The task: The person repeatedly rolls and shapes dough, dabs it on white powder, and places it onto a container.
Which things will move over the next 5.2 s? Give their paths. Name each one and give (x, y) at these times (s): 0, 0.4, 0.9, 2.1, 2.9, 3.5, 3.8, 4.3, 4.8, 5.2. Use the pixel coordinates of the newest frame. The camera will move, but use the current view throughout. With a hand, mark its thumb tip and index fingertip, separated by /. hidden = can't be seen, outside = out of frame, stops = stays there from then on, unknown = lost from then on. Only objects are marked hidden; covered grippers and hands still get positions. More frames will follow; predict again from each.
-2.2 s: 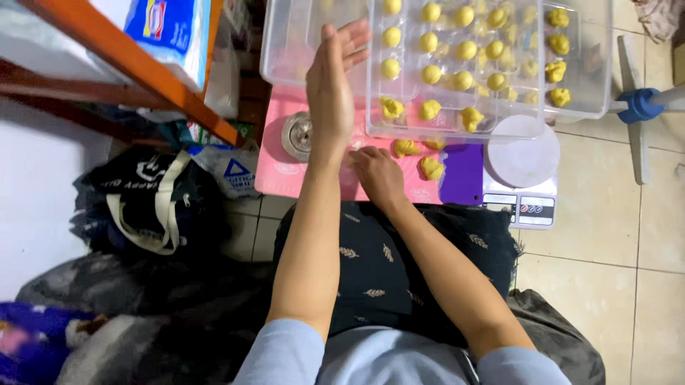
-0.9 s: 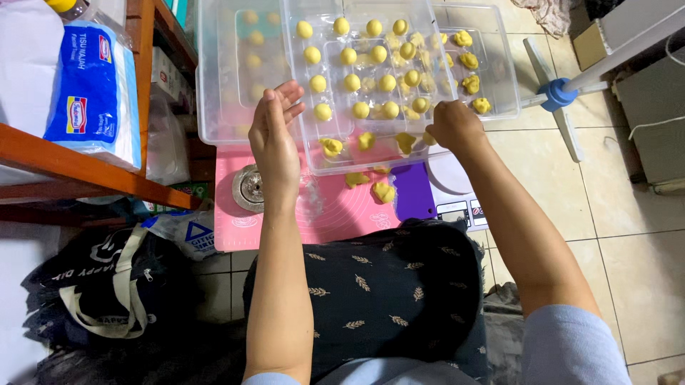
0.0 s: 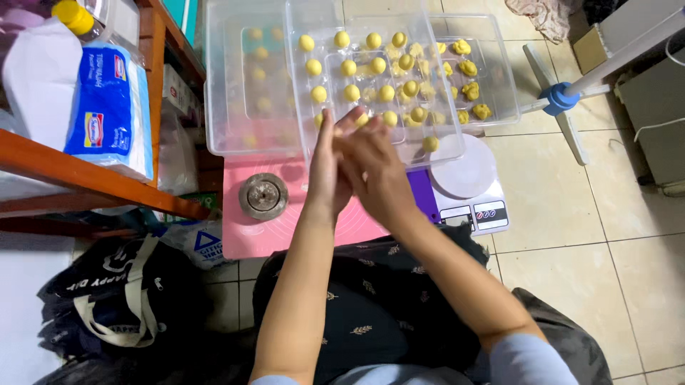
left hand: (330, 110)/(363, 105) (310, 128)/(356, 111) (345, 142)/(363, 117) (332, 133)/(376, 123) (301, 145)/(354, 119) (312, 144)/(369, 116) (318, 133)/(380, 119) (335, 137)/(380, 126) (303, 146)/(358, 118) (304, 138)/(362, 122)
right hand: (339, 156)/(332, 139) (333, 151)/(320, 142) (326, 179)/(321, 167) (326, 186)/(329, 177) (329, 195)/(325, 184) (328, 197)/(323, 183) (327, 189)/(323, 175) (343, 177)/(345, 168) (328, 203)/(329, 183) (335, 183)/(339, 158)

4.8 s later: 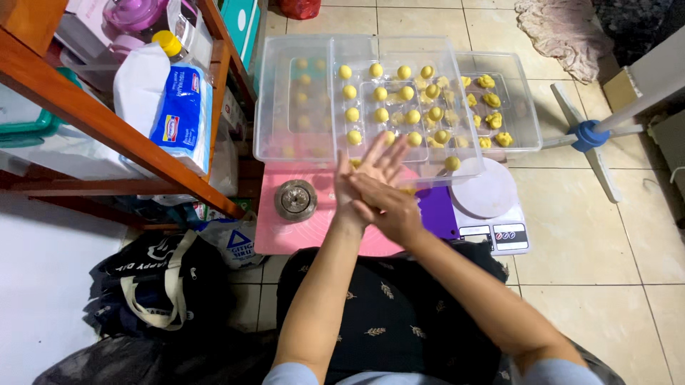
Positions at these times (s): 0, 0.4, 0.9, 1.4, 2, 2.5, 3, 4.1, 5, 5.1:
left hand: (334, 149)/(383, 130) (335, 144)/(387, 134) (350, 144)/(408, 138) (353, 135)/(397, 134) (335, 145)/(385, 128) (336, 151)/(383, 130) (345, 129)/(385, 134) (361, 147)/(411, 136) (337, 139)/(389, 137) (364, 147)/(414, 140)
right hand: (351, 204)/(353, 186) (358, 187)/(364, 165) (349, 190)/(349, 173) (366, 175)/(368, 156) (363, 193)/(364, 171) (346, 188)/(351, 165) (360, 184)/(364, 166) (352, 194)/(358, 170) (357, 188)/(363, 167) (352, 195)/(358, 172)

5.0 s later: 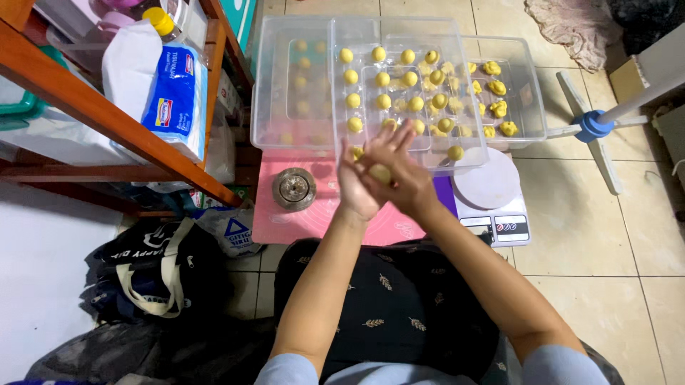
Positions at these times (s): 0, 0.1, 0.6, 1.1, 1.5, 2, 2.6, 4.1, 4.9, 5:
yellow dough piece: (380, 173) (384, 165) (372, 184) (381, 166) (371, 179) (388, 170) (380, 179) (372, 188) (365, 169) (368, 170)
left hand: (339, 126)/(393, 123) (367, 134)/(418, 127) (333, 136)/(383, 115) (354, 139)/(404, 120) (333, 138)/(383, 115) (356, 135)/(406, 119) (341, 141)/(384, 119) (358, 142)/(407, 123) (332, 124)/(384, 102) (327, 124)/(382, 106)
right hand: (359, 177)/(365, 155) (353, 184)/(360, 160) (354, 191)/(359, 167) (352, 183)/(358, 163) (340, 184)/(347, 154) (367, 171)/(372, 149) (364, 184)/(369, 163) (347, 187)/(352, 167) (391, 169)/(396, 140) (377, 186)/(385, 147)

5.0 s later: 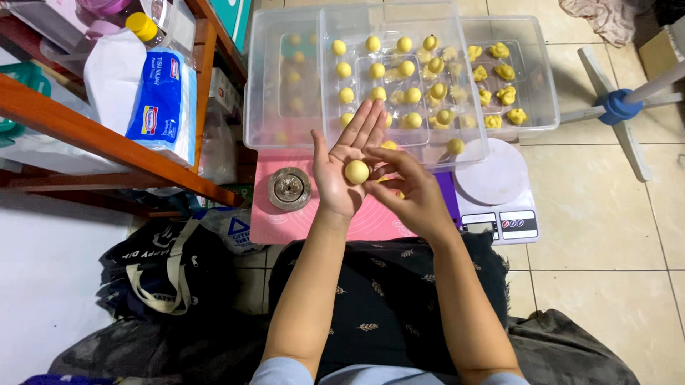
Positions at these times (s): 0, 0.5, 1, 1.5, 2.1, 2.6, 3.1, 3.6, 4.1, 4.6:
yellow dough piece: (356, 172) (396, 152) (406, 145) (406, 152) (403, 144) (402, 143) (403, 147) (399, 139) stops
left hand: (311, 126)/(369, 103) (336, 127)/(361, 102) (394, 143)/(406, 145) (396, 138)/(408, 141) (386, 130)/(403, 129) (391, 137)/(398, 123) (389, 130)/(406, 127) (388, 139)/(394, 125) (385, 126)/(406, 123) (393, 135)/(400, 115)
right hand: (364, 189)/(371, 148) (387, 169)/(393, 136) (398, 147)/(404, 119) (412, 141)/(402, 140) (408, 138)/(406, 124) (428, 136)/(427, 108) (406, 142)/(401, 133) (401, 147)/(416, 120) (402, 146)/(405, 139) (392, 147)/(408, 116)

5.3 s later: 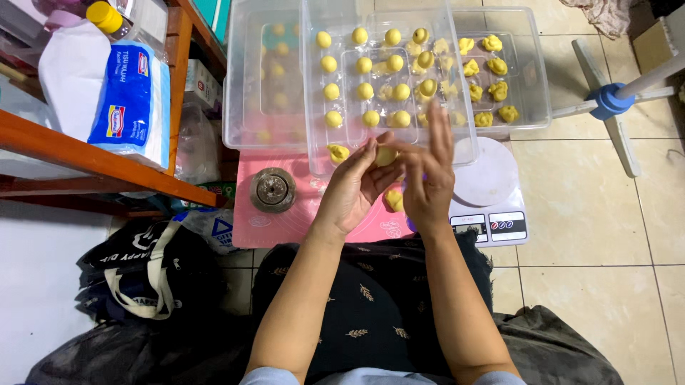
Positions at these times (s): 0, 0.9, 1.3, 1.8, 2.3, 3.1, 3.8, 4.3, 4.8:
left hand: (373, 142)/(390, 134) (372, 139)/(386, 130) (376, 145)/(388, 123) (352, 133)/(383, 130) (372, 141)/(383, 128) (366, 139)/(381, 126) (368, 136)/(391, 135) (373, 139)/(392, 127) (368, 137)/(387, 130)
right hand: (406, 154)/(388, 147) (387, 162)/(384, 149) (379, 157)/(395, 140) (384, 155)/(388, 153) (373, 158)/(385, 143) (393, 150)/(400, 138) (389, 157)/(387, 151) (378, 154)/(389, 148) (404, 162)/(391, 143)

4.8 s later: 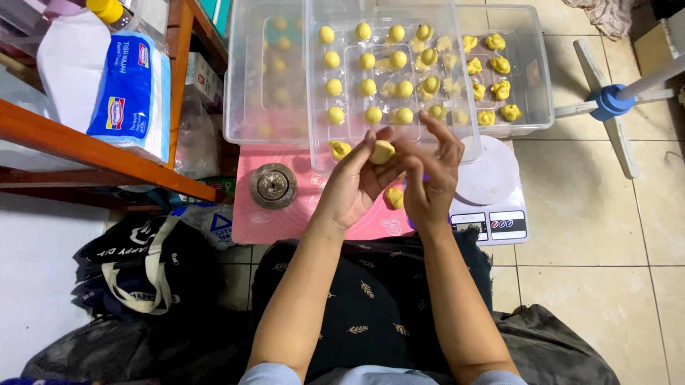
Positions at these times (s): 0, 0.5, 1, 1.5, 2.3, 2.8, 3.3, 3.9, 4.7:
yellow dough piece: (381, 152) (386, 144) (376, 155) (379, 151) (382, 141) (369, 142) hidden hidden (389, 136)
left hand: (371, 134)/(391, 127) (374, 138)/(392, 125) (367, 131)/(389, 130) (368, 137)/(386, 129) (350, 131)/(377, 119) (300, 128)/(333, 117) (226, 113)/(255, 93) (241, 108)/(263, 92) (247, 107)/(269, 91)
right hand: (410, 159)/(396, 139) (383, 148)/(390, 143) (417, 158)/(414, 126) (379, 150)/(387, 150) (399, 140)/(407, 121) (375, 149)/(381, 132) (324, 211)/(330, 217) (330, 190)/(319, 181) (387, 145)/(392, 124)

